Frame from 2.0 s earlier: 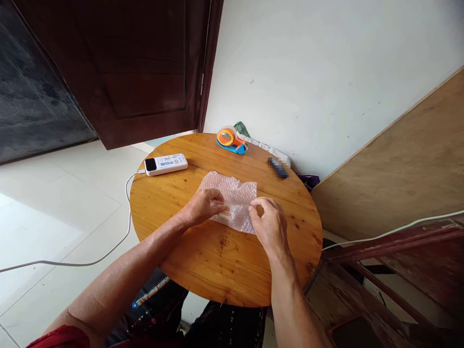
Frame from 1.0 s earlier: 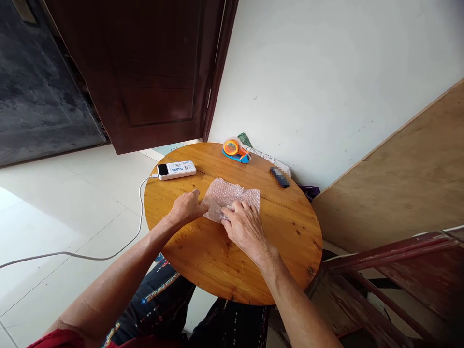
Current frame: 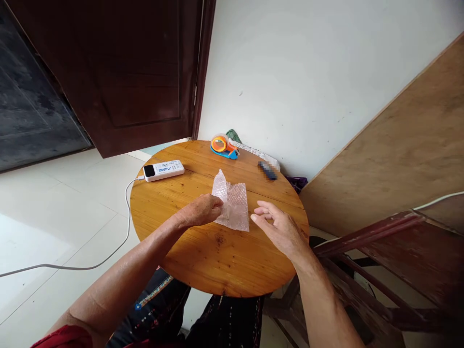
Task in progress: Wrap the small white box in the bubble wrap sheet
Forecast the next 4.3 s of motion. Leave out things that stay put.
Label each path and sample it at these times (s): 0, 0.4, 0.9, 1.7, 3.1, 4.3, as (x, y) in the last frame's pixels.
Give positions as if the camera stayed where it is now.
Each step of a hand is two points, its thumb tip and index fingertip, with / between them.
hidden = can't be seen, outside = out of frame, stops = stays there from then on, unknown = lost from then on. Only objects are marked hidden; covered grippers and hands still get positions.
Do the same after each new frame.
left hand: (218, 212)/(215, 218) (220, 213)/(220, 218) (224, 216)/(226, 209) (225, 215)/(227, 210) (222, 207)/(223, 196) (222, 217)/(229, 207)
right hand: (252, 214)/(253, 203) (239, 212)/(251, 201) (238, 214)/(244, 200) (233, 211)/(240, 200) (228, 219)/(223, 193) (230, 190)/(231, 193)

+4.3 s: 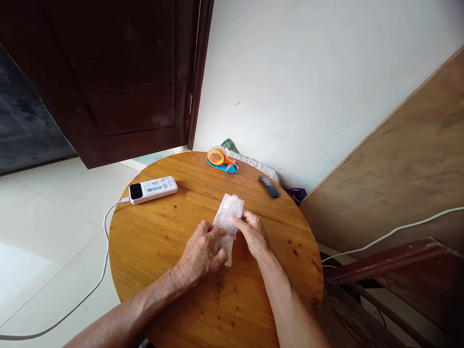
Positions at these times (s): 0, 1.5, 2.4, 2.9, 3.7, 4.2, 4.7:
pink bubble wrap sheet: (227, 224) (222, 250) (220, 234) (220, 235) (219, 235) (221, 238) (221, 243)
left hand: (220, 248)/(227, 233) (223, 245)/(224, 233) (222, 246)/(215, 211) (226, 244)/(214, 206) (227, 245)/(212, 204) (227, 248)/(216, 206) unknown
right hand: (229, 215)/(230, 217) (224, 258)/(217, 240) (222, 227)/(220, 231) (229, 222)/(230, 205) (225, 224)/(225, 210) (227, 219)/(229, 207) (227, 220)/(230, 206)

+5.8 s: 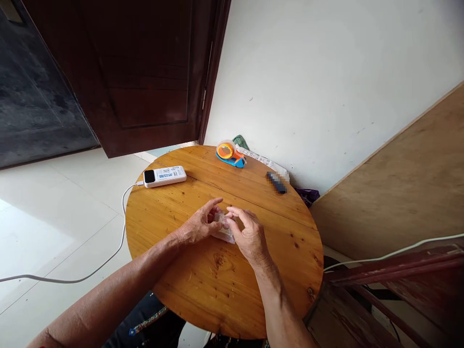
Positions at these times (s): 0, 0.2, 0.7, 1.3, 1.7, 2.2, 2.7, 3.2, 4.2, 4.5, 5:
pink bubble wrap sheet: (223, 227) (223, 228) (224, 229) (225, 228) (224, 228) (223, 228) (223, 227) (223, 228) (233, 228) (232, 226) (233, 224)
left hand: (226, 226)/(224, 200) (225, 226)/(225, 201) (221, 224)/(222, 202) (227, 225)/(225, 202) (226, 224)/(224, 200) (222, 222)/(222, 200) (210, 209)/(210, 194) (211, 213)/(215, 200) (229, 237)/(230, 206) (230, 235)/(228, 203) (233, 243)/(232, 202)
right hand: (229, 217)/(224, 209) (231, 219)/(226, 214) (234, 223)/(225, 219) (238, 219)/(233, 210) (239, 216)/(235, 209) (233, 220)/(228, 222) (241, 219)/(238, 218) (231, 231)/(228, 224) (256, 208)/(253, 209) (253, 209)/(254, 208) (242, 209)/(239, 216)

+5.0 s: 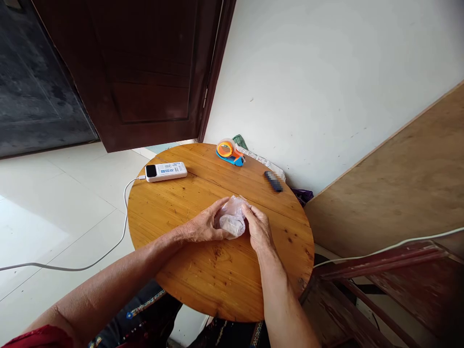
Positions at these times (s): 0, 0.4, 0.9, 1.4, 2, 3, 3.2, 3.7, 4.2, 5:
pink bubble wrap sheet: (231, 218) (232, 223) (225, 232) (230, 220) (231, 220) (225, 217) (223, 217) (222, 220) (223, 229) (223, 229)
left hand: (232, 235)/(231, 198) (225, 225)/(231, 211) (219, 219)/(229, 203) (215, 205)/(219, 196) (217, 208)/(220, 196) (207, 205)/(209, 195) (203, 204)/(207, 193) (202, 204)/(205, 195) (200, 202)/(204, 193) (199, 203)/(203, 191)
right hand: (240, 204)/(238, 211) (245, 203)/(244, 205) (225, 212)/(231, 211) (249, 203)/(248, 213) (241, 206)/(240, 206) (243, 206)/(242, 206) (242, 207)/(242, 209) (241, 213)/(244, 216) (243, 212)/(245, 215) (245, 211)/(246, 214)

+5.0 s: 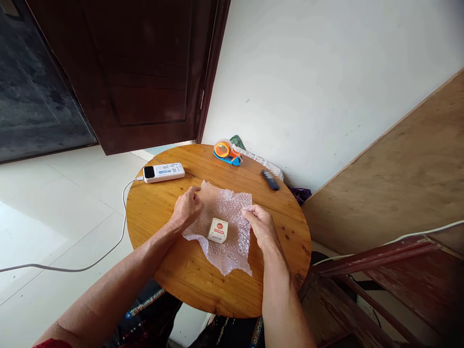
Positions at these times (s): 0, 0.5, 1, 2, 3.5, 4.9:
pink bubble wrap sheet: (221, 227) (221, 221) (220, 226) (217, 222) (218, 218) (219, 226)
left hand: (198, 203)/(201, 191) (198, 202)/(202, 190) (196, 199)/(201, 189) (194, 197)/(198, 186) (209, 247)/(223, 202) (209, 258)/(223, 215)
right hand: (242, 210)/(243, 212) (240, 208)/(241, 209) (242, 205)/(241, 210) (242, 208)/(240, 207) (246, 206)/(249, 199) (232, 216)/(222, 206)

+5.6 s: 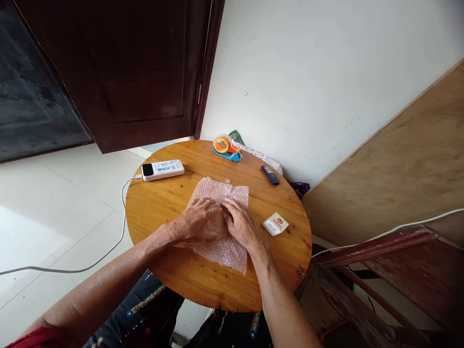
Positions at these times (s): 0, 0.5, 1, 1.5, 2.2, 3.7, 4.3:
small white box with red logo: (276, 224) (276, 224) (276, 224) (276, 224) (275, 221) (220, 214) (219, 215)
left hand: (215, 239)/(222, 212) (218, 246)/(221, 208) (218, 246)/(219, 209) (215, 243)/(218, 211) (228, 261)/(230, 234) (201, 233)/(205, 214) (195, 250)/(207, 233)
right hand: (228, 213)/(218, 203) (232, 210)/(227, 202) (232, 211)/(225, 202) (228, 215)/(223, 206) (262, 217)/(267, 203) (224, 225)/(224, 204) (224, 226)/(225, 204)

